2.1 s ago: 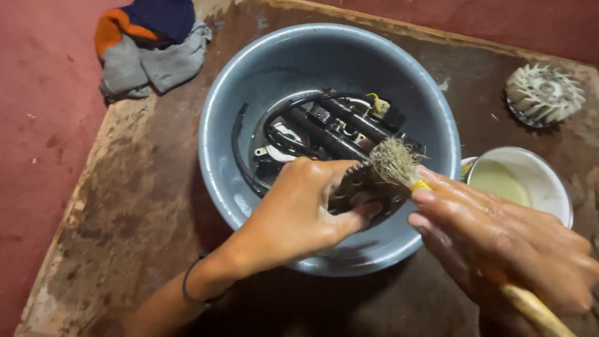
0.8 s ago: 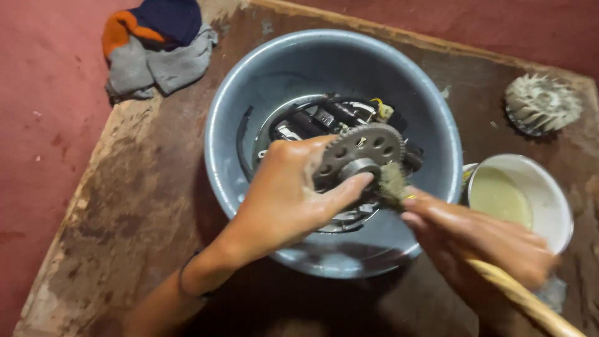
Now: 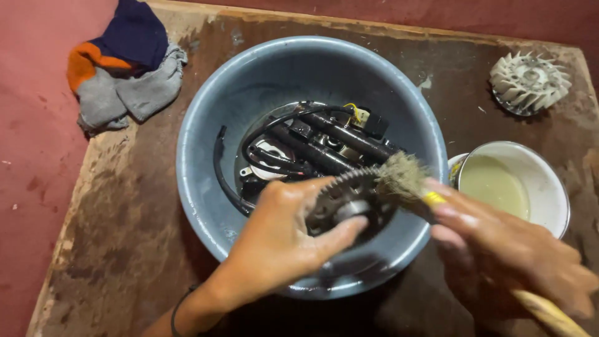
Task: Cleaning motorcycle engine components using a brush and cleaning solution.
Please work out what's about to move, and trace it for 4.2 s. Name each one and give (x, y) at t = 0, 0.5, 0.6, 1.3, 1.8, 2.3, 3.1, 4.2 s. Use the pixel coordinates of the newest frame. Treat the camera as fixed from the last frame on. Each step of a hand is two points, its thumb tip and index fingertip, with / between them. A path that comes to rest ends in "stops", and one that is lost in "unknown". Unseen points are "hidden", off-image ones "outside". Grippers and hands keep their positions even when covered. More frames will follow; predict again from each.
metal gear with holes: (351, 206) (348, 210) (344, 203) (341, 218) (343, 211) (361, 207) (351, 205) (362, 210)
paintbrush with red-tipped wooden handle: (477, 248) (423, 275) (438, 268) (420, 276) (420, 264) (402, 278) (470, 256) (512, 221)
left hand: (358, 221)/(365, 186) (364, 240)/(376, 208) (353, 218)/(355, 194) (345, 248)/(351, 219) (351, 230)/(347, 212) (351, 236)/(354, 212) (356, 226)/(347, 210) (363, 232)/(364, 201)
right hand: (498, 252)/(515, 228) (385, 274)/(390, 250) (397, 251)/(401, 224) (363, 301)/(363, 280) (333, 298)/(330, 284) (389, 288)/(378, 263) (360, 284)/(352, 267) (527, 236)/(513, 226)

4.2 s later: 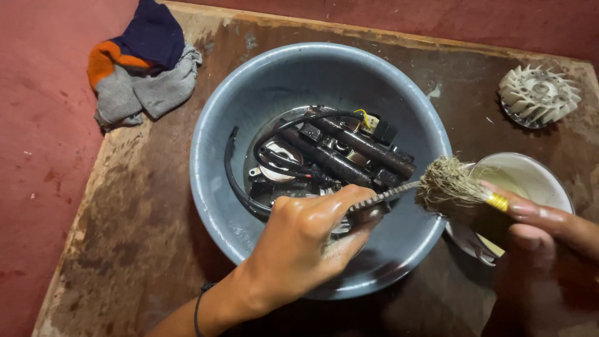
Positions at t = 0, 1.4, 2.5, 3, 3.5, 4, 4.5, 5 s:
metal gear with holes: (373, 203) (358, 194) (352, 189) (355, 187) (358, 188) (362, 191) (366, 200) (371, 206)
paintbrush with red-tipped wooden handle: (519, 220) (524, 225) (507, 242) (495, 265) (510, 237) (514, 208) (529, 210) (517, 216)
left hand: (372, 225)/(374, 195) (369, 211)/(370, 178) (361, 202)/(362, 171) (361, 201)/(362, 170) (362, 205)/(366, 171) (371, 208)/(374, 170) (376, 218)/(383, 181) (380, 225)/(386, 186)
right hand: (535, 234)/(520, 225) (504, 209)/(506, 193) (467, 221)/(463, 198) (428, 264)/(426, 239) (450, 230)/(445, 220) (511, 177)/(497, 185) (493, 196)/(478, 197) (495, 197)/(483, 196)

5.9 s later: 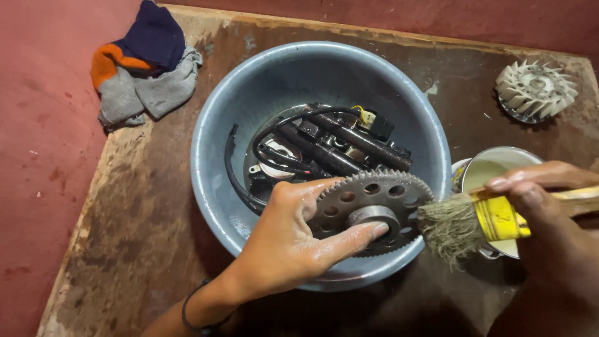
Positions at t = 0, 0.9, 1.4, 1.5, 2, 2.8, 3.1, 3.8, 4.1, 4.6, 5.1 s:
metal gear with holes: (372, 215) (372, 220) (370, 217) (365, 210) (366, 215) (365, 215) (360, 212) (366, 216) (348, 198) (351, 201) (360, 208)
paintbrush with red-tipped wooden handle: (529, 211) (531, 198) (528, 203) (520, 214) (525, 176) (530, 198) (524, 190) (531, 180) (514, 193) (516, 188) (516, 203)
left hand: (376, 234)/(386, 191) (376, 239)/(387, 202) (376, 235)/(385, 196) (369, 229)/(380, 187) (372, 235)/(378, 201) (372, 236)/(379, 202) (368, 233)/(375, 200) (371, 232)/(375, 202) (357, 214)/(363, 176) (359, 215)/(365, 181) (366, 224)/(374, 187)
right hand: (528, 187)/(507, 192) (569, 190)/(547, 189) (546, 179)/(529, 181) (506, 183)/(495, 186) (521, 175)/(503, 177) (536, 187)/(510, 186) (536, 182)/(514, 187) (551, 165)/(523, 174) (499, 176)/(485, 181) (508, 174)/(495, 183) (502, 186)/(489, 186)

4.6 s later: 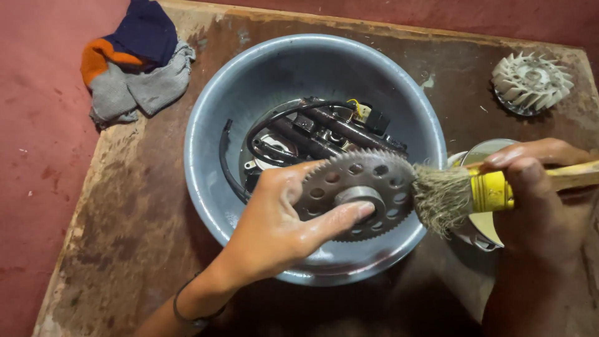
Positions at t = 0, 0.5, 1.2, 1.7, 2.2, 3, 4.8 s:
metal gear with holes: (356, 197) (364, 203) (360, 204) (361, 201) (370, 207) (353, 190) (552, 69)
paintbrush with red-tipped wooden handle: (524, 185) (524, 201) (523, 199) (521, 205) (528, 200) (501, 219) hidden
left hand: (364, 211)/(370, 175) (371, 220)/(379, 182) (369, 222)/(379, 182) (368, 222)/(377, 182) (374, 226)/(384, 186) (363, 209)/(366, 175) (511, 81)/(570, 49)
right hand: (517, 171)/(502, 180) (510, 184)/(496, 183) (550, 180)/(524, 181) (526, 195)/(507, 197) (542, 184)/(525, 193) (465, 211)/(455, 206) unknown

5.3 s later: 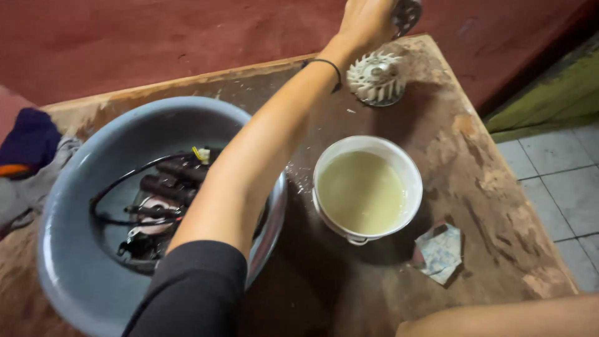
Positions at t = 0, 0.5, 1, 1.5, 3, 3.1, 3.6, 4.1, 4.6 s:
metal gear with holes: (333, 83) (363, 68) (188, 136) (115, 213) (56, 239) (53, 238) (84, 226) (112, 206) (109, 196)
paintbrush with red-tipped wooden handle: hidden hidden (268, 267) outside (130, 232) (145, 223) (112, 335) outside (416, 161)

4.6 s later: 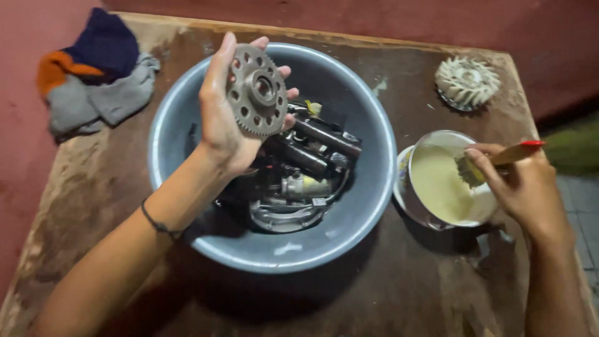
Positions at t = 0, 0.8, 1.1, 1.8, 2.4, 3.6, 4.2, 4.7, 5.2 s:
metal gear with holes: (256, 90) (279, 134) (274, 138) (274, 136) (271, 128) (288, 134) (291, 152) (294, 148) (291, 145)
paintbrush with red-tipped wooden handle: (498, 159) (533, 177) (483, 207) (287, 235) (331, 227) (323, 213) (364, 198) (333, 221) (394, 190)
left hand: (221, 42)/(269, 42) (271, 89)/(306, 90) (264, 93)/(299, 97) (235, 82)/(301, 97) (231, 78)/(298, 85) (254, 90)/(310, 97) (257, 87)/(329, 111) (266, 93)/(331, 108) (267, 92)/(323, 99)
right hand: (471, 157)/(476, 151) (465, 189)/(460, 174) (460, 198)/(458, 182) (268, 217)/(248, 196) (298, 215)/(272, 200) (296, 172)/(280, 151) (307, 179)/(289, 163) (316, 183)/(293, 168) (340, 176)/(329, 155)

